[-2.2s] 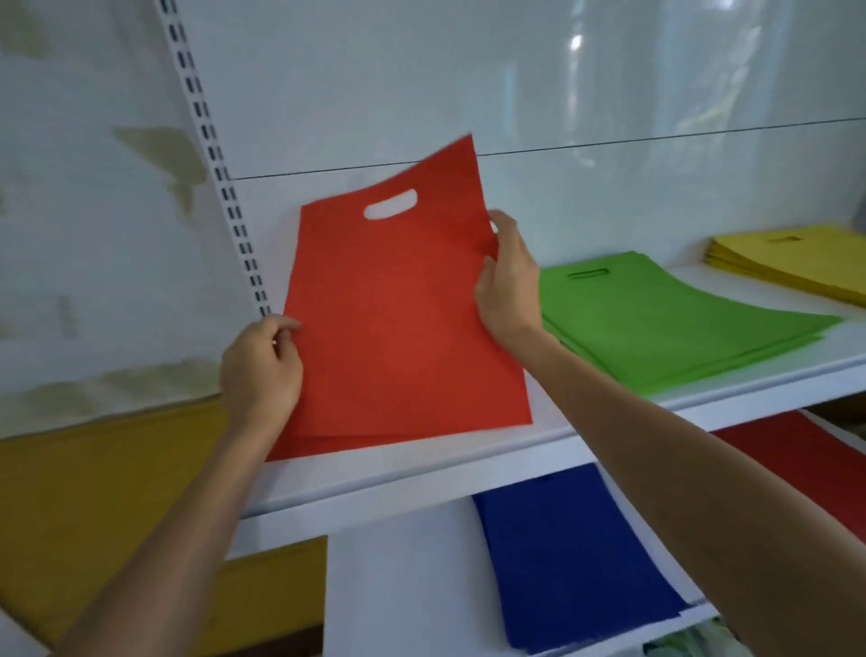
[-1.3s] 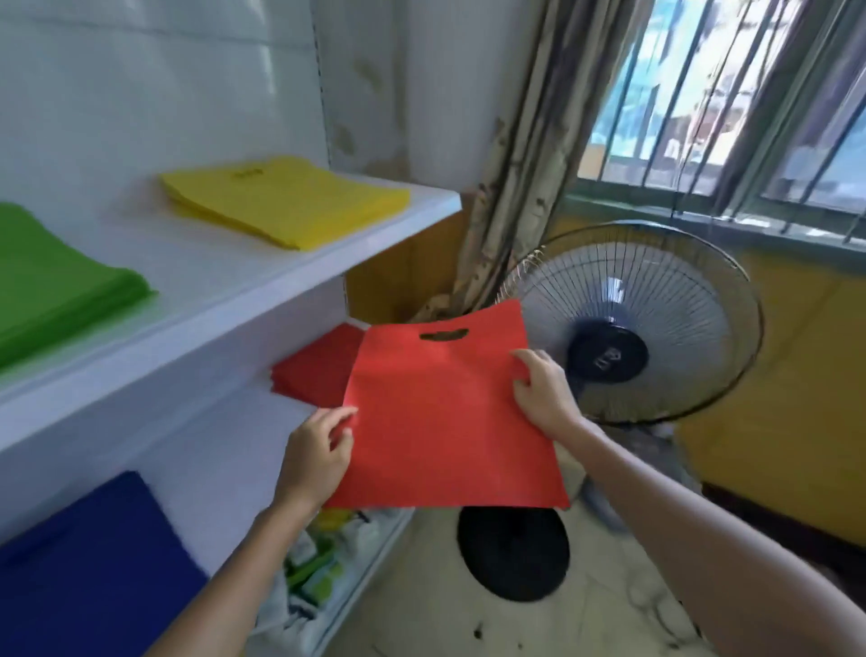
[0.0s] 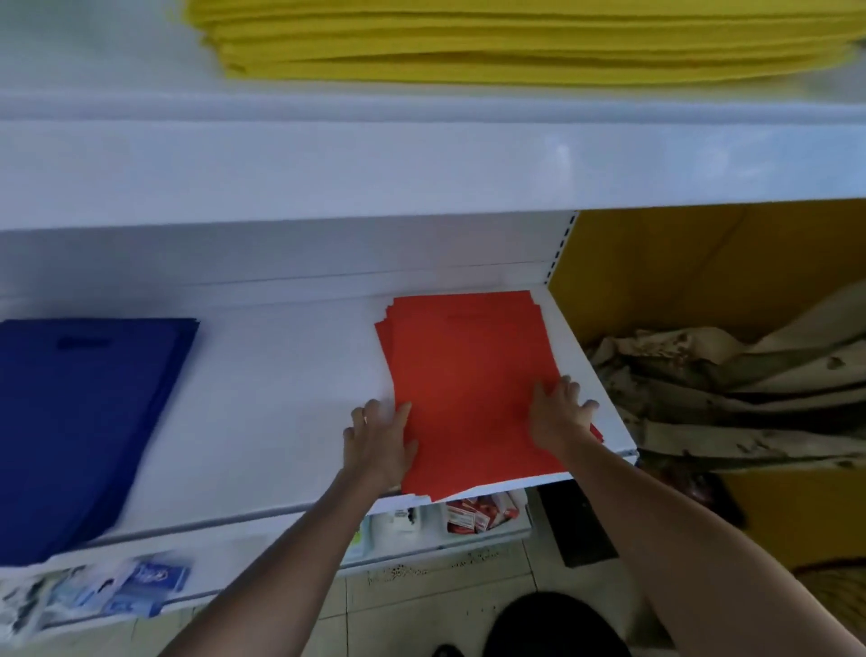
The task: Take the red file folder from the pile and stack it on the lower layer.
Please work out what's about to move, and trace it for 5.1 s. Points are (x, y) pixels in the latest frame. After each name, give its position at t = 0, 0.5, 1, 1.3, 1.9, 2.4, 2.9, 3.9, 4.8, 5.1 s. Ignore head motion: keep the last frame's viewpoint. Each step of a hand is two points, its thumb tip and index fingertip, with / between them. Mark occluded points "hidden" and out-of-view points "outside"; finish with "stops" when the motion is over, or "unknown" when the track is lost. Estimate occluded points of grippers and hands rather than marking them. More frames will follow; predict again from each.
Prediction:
red bag-shaped folder: (474, 390) (490, 357) (490, 357) (490, 357) (490, 357) (490, 357) (490, 357) (490, 357) (490, 357) hidden
red bag-shaped folder: outside outside outside outside outside outside outside outside (479, 404) (475, 387)
left hand: (413, 431)/(406, 394) outside/(20, 532) unknown
right hand: (539, 413)/(544, 381) (207, 426)/(187, 386) unknown

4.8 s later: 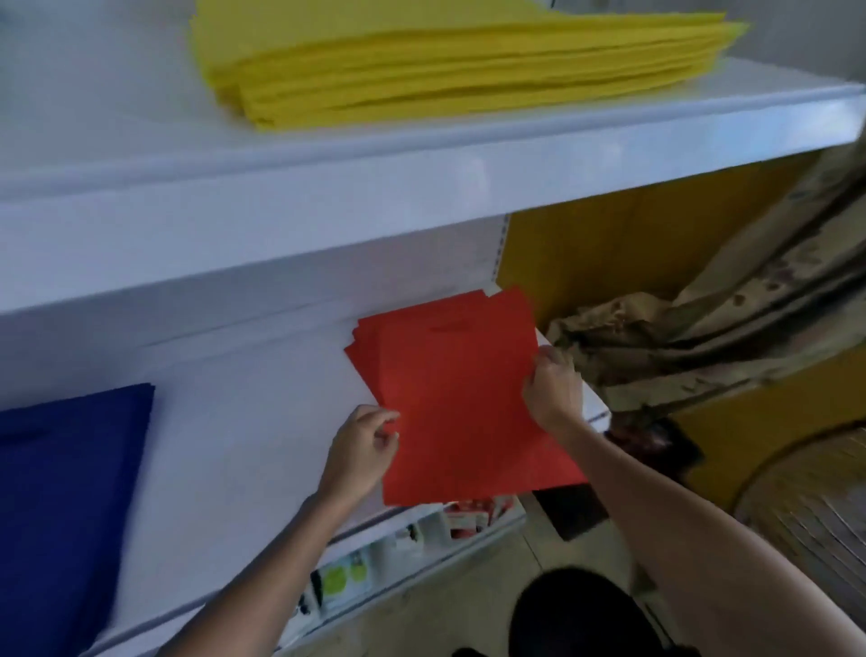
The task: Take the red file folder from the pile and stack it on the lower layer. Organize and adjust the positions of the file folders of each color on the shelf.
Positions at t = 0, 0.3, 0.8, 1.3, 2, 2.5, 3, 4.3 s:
red bag-shaped folder: (467, 400) (457, 386) (342, 430) stops
left hand: (393, 431)/(399, 412) (415, 433)/(404, 398) (92, 602)/(91, 545) unknown
right hand: (539, 374)/(537, 358) (520, 372)/(517, 356) (323, 409)/(299, 364) unknown

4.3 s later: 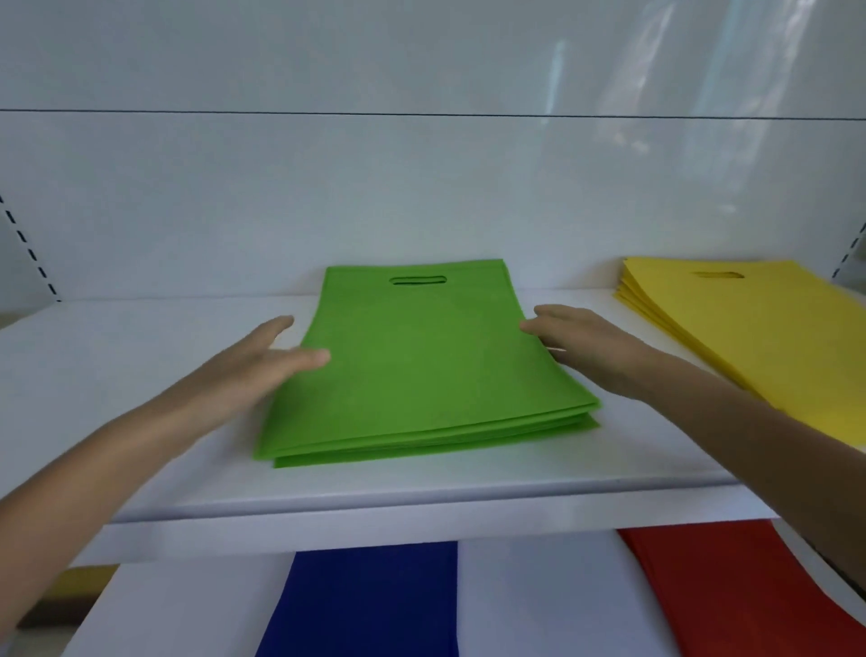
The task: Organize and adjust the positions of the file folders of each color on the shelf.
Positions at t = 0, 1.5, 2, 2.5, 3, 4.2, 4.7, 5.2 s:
stack of green folders: (422, 359) (398, 359) (394, 360) (393, 362) (402, 358) (401, 362) (414, 361) (422, 372)
left hand: (339, 372)/(313, 311) (320, 441)/(318, 347) (313, 455)/(308, 347) (305, 489)/(316, 353) (334, 458)/(307, 340) (296, 363)/(327, 321) (351, 278)/(365, 295) (341, 266)/(368, 281)
right hand: (514, 327)/(509, 321) (523, 433)/(505, 370) (521, 434)/(510, 361) (521, 437)/(507, 357) (512, 455)/(503, 356) (481, 366)/(489, 340) (489, 293)/(492, 293) (483, 291)/(492, 274)

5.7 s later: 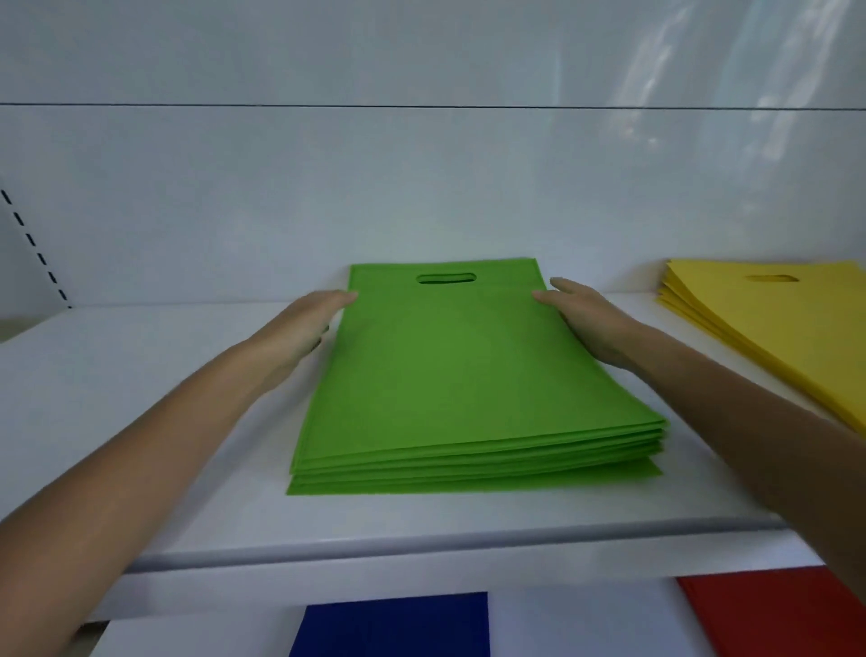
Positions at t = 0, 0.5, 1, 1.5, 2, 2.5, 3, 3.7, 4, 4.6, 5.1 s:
stack of green folders: (460, 373) (464, 368) (457, 370) (453, 368) (456, 365) (452, 368) (455, 373) (463, 388) (452, 381) (427, 345) (427, 345)
stack of yellow folders: (788, 322) (788, 322) (788, 322) (788, 322) (788, 322) (788, 322) (788, 322) (788, 322) (788, 322) (788, 322) (810, 369)
left hand: (358, 292)/(366, 295) (377, 508)/(363, 342) (353, 492)/(366, 355) (355, 474)/(360, 363) (374, 487)/(343, 362) (359, 486)/(343, 364) (345, 535)/(359, 366) (373, 268)/(398, 282) (372, 276)/(396, 295) (648, 180)/(617, 180) (733, 285)/(691, 291)
right hand: (534, 295)/(530, 290) (587, 368)/(571, 352) (568, 462)/(561, 361) (574, 461)/(563, 366) (563, 469)/(570, 363) (574, 491)/(564, 380) (565, 449)/(572, 364) (534, 274)/(518, 297) (529, 292)/(516, 294) (841, 194)/(826, 168) outside

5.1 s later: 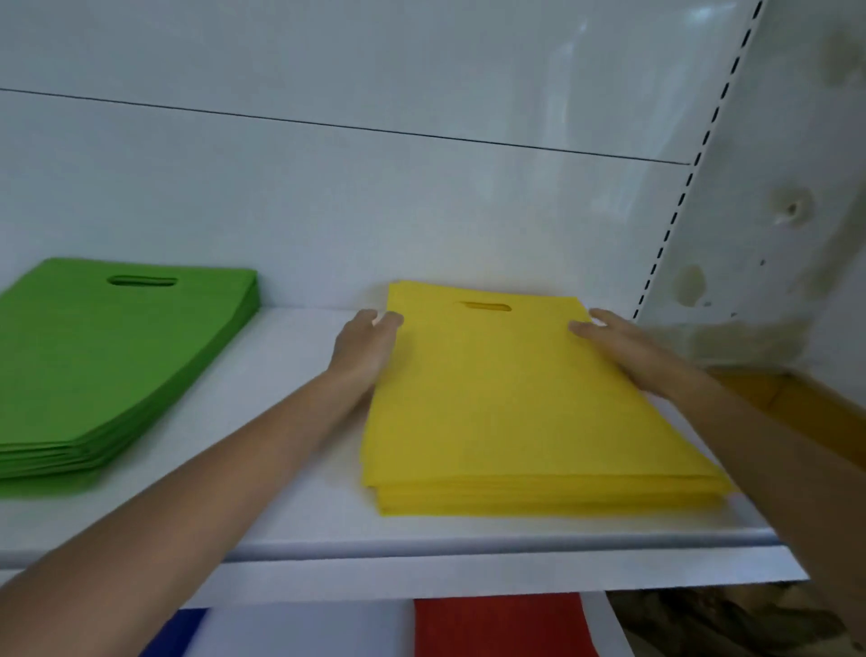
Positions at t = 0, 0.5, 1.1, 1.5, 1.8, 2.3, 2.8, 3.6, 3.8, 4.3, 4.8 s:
stack of yellow folders: (514, 400) (500, 400) (493, 412) (492, 416) (496, 394) (516, 385) (510, 385) stops
left hand: (394, 308)/(383, 313) (449, 292)/(428, 305) (428, 310)/(403, 290) (432, 322)/(418, 295) (430, 327)/(411, 309) (476, 482)/(423, 359) (484, 463)/(433, 372) (485, 505)/(442, 379) (477, 485)/(446, 385) (473, 496)/(444, 393) (465, 482)/(432, 370)
right hand: (568, 322)/(582, 311) (555, 313)/(562, 295) (556, 321)/(563, 300) (558, 323)/(562, 300) (581, 322)/(585, 336) (638, 492)/(613, 380) (642, 475)/(613, 395) (626, 470)/(605, 390) (625, 462)/(605, 391) (603, 481)/(601, 399) (630, 483)/(615, 386)

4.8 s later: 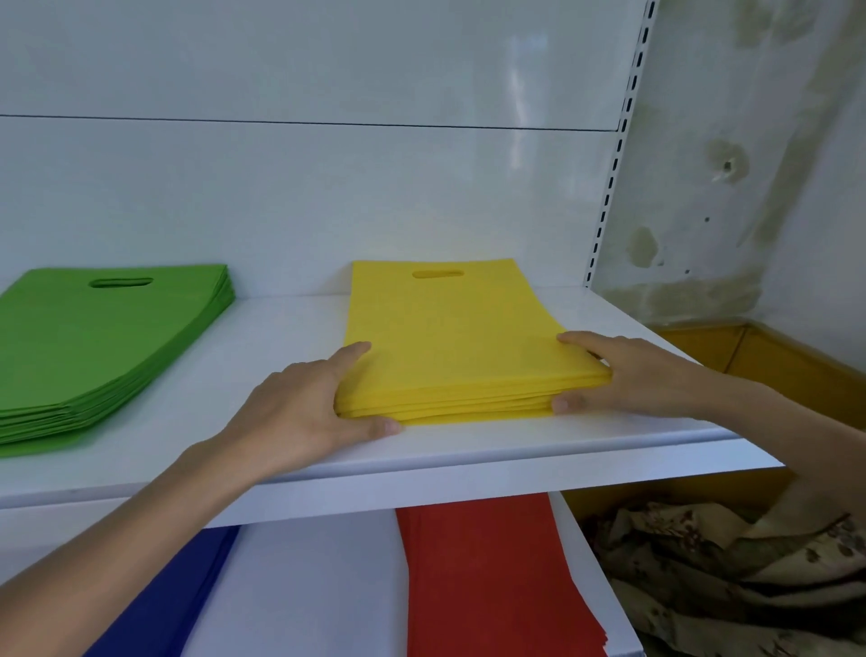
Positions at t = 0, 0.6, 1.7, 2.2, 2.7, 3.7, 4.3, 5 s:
left hand: (403, 419)/(375, 329) (421, 417)/(387, 342) (402, 401)/(394, 385) (392, 417)/(382, 400) (368, 365)/(349, 380) (425, 420)/(382, 330) (409, 430)/(359, 333) (368, 273)/(352, 277)
right hand: (547, 407)/(547, 333) (557, 397)/(547, 334) (555, 400)/(543, 379) (553, 405)/(551, 392) (562, 351)/(573, 361) (525, 325)/(534, 311) (565, 397)/(537, 326) (556, 385)/(546, 322)

